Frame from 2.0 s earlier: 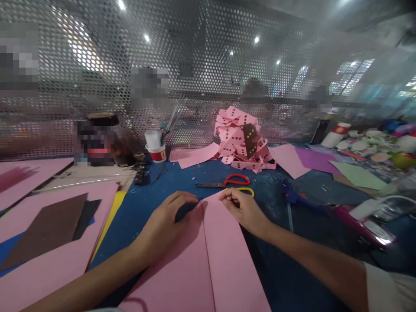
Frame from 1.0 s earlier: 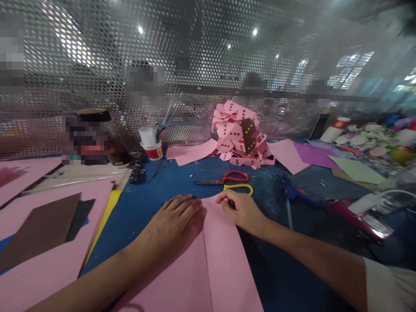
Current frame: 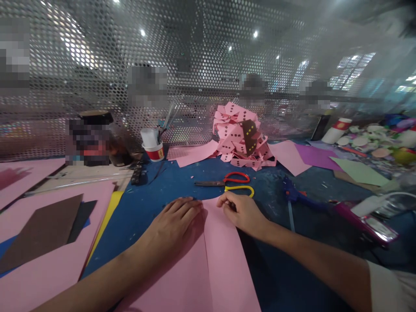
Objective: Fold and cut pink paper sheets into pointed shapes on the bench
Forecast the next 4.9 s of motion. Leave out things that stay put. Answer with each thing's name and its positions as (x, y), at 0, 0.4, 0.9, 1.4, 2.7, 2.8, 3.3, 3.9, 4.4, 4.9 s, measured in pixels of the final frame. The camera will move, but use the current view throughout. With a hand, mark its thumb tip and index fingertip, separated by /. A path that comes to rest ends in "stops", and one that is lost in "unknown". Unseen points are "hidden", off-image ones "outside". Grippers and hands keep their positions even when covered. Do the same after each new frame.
pink paper sheet folded into a triangle: (182, 273) (182, 273) (180, 279) (180, 281) (176, 270) (178, 273) (175, 277) (176, 279) (176, 280) (174, 283)
pink rectangular paper strip: (226, 255) (226, 255) (227, 258) (226, 259) (226, 249) (228, 251) (227, 256) (227, 258) (224, 261) (221, 263)
left hand: (199, 218)/(206, 210) (201, 218)/(206, 211) (199, 219)/(206, 211) (200, 218)/(206, 211) (196, 204)/(193, 196) (197, 208)/(194, 198) (195, 211)/(193, 203) (195, 207)/(194, 212) (189, 215)/(192, 218) (190, 215)/(194, 220)
right hand: (226, 206)/(219, 207) (227, 206)/(220, 207) (227, 207)/(220, 208) (226, 208)/(220, 209) (225, 198)/(219, 185) (225, 196)/(219, 185) (200, 201)/(200, 203) (197, 204)/(198, 206) (200, 209)/(199, 211) (198, 211)/(199, 211)

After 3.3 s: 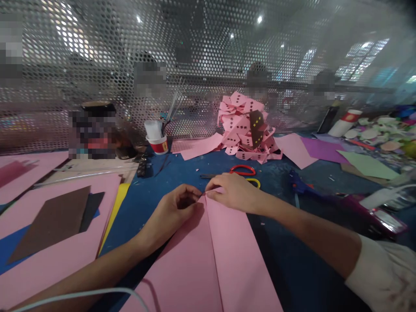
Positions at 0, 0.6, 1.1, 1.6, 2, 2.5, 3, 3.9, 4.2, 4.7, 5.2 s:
pink paper sheet folded into a triangle: (186, 264) (187, 266) (187, 267) (186, 271) (186, 270) (181, 269) (186, 273) (191, 272) stops
pink rectangular paper strip: (235, 245) (236, 248) (233, 250) (231, 253) (231, 252) (227, 252) (228, 252) (233, 251) (232, 252) (232, 244) (231, 244)
left hand: (203, 203)/(201, 195) (203, 199)/(202, 204) (197, 207)/(200, 210) (198, 207)/(202, 211) (198, 209)/(200, 214) (199, 201)/(199, 207) (199, 219)/(209, 214) (199, 226)/(208, 216) (199, 226)/(208, 215) (195, 231)/(209, 214) (197, 232)/(208, 214)
right hand: (207, 193)/(206, 195) (205, 196)/(206, 198) (207, 201)/(207, 202) (206, 203)/(207, 203) (206, 204)/(205, 204) (203, 198)/(204, 198) (227, 198)/(224, 195) (228, 198)/(222, 196) (228, 200)/(222, 198) (228, 193)/(222, 194) (229, 198)/(221, 199)

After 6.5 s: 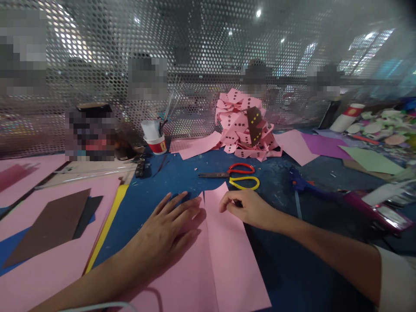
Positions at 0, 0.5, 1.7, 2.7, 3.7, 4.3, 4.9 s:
pink paper sheet folded into a triangle: (187, 270) (186, 262) (188, 261) (188, 257) (191, 255) (193, 257) (194, 257)
pink rectangular paper strip: (229, 240) (228, 229) (229, 228) (231, 225) (233, 221) stops
left hand: (195, 230)/(205, 214) (197, 234)/(209, 208) (196, 236)/(208, 211) (196, 241)/(208, 214) (198, 245)/(211, 217) (196, 244)/(210, 217) (197, 247)/(215, 228)
right hand: (231, 205)/(220, 212) (228, 194)/(220, 194) (230, 200)/(221, 201) (234, 207)/(224, 211) (235, 211)/(228, 211) (238, 213)/(230, 212) (238, 220)/(230, 219)

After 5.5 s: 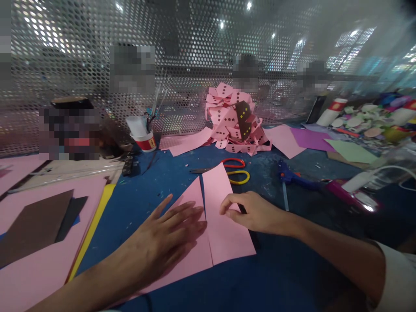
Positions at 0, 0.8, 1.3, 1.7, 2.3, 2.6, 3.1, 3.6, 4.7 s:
pink paper sheet folded into a triangle: (185, 251) (185, 251) (185, 249) (186, 246) (186, 240) (186, 239) (187, 236) (187, 238) (152, 276)
pink rectangular paper strip: (224, 215) (225, 213) (223, 211) (224, 211) (223, 209) (225, 209) (226, 210) (228, 216) (207, 209)
left hand: (187, 236)/(208, 227) (189, 246)/(209, 232) (191, 244)/(209, 241) (192, 244)/(209, 241) (190, 250)/(212, 247) (189, 253)/(212, 247) (186, 263)/(212, 255) (187, 264)/(211, 259) (181, 241)/(188, 232)
right hand: (231, 213)/(221, 215) (233, 220)/(223, 224) (230, 230)/(222, 228) (233, 229)/(224, 234) (234, 237)/(224, 235) (237, 235)/(226, 240) (237, 244)/(226, 239) (242, 240)/(234, 245) (229, 186)/(213, 181)

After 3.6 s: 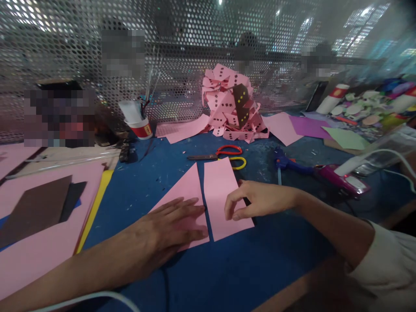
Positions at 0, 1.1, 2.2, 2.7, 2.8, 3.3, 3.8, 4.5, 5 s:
pink paper sheet folded into a triangle: (184, 217) (151, 244) (151, 244) (151, 244) (151, 244) (152, 246) (165, 234) (165, 237) (177, 234)
pink rectangular paper strip: (224, 198) (203, 191) (173, 132) (173, 129) (171, 127) (178, 128) stops
pink paper offcut: (187, 130) (187, 130) (176, 137) (175, 132) (173, 131) hidden hidden hidden hidden
left hand: (185, 240)/(208, 235) (178, 218)/(185, 210) (169, 197)/(176, 185) (169, 197)/(176, 188) (168, 198)/(178, 191) (163, 192)/(173, 185) (173, 202)/(185, 191) (171, 202)/(183, 190) (172, 200)/(184, 187)
right hand: (236, 219)/(228, 223) (224, 170)/(209, 165) (192, 130)/(189, 129) (191, 135)/(185, 134) (188, 135)/(184, 134) (196, 187)/(187, 175) (196, 185)/(190, 174) (190, 184)/(186, 176) (190, 182)/(188, 174)

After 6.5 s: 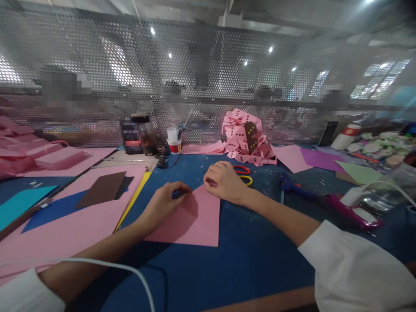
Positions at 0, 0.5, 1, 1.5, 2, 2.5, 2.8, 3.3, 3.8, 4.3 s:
pink paper sheet folded into a triangle: (192, 221) (202, 189) (207, 183) (205, 174) (210, 188) (209, 188) (212, 186) (212, 180) (213, 176) (222, 176)
left hand: (188, 193)/(191, 193) (185, 183)/(184, 186) (190, 187)/(188, 187) (193, 192)/(189, 191) (191, 186)/(192, 190) (194, 190)/(193, 193) (201, 197)/(198, 192) (208, 213)/(201, 187) (210, 220)/(196, 180) (202, 205)/(198, 183)
right hand: (207, 182)/(207, 183) (227, 156)/(230, 142) (224, 176)/(229, 186) (218, 187)/(217, 188) (219, 195)/(219, 199) (218, 195)/(218, 197) (218, 190)/(219, 191) (217, 187)/(220, 189) (217, 185)/(219, 189) (217, 187)/(220, 193)

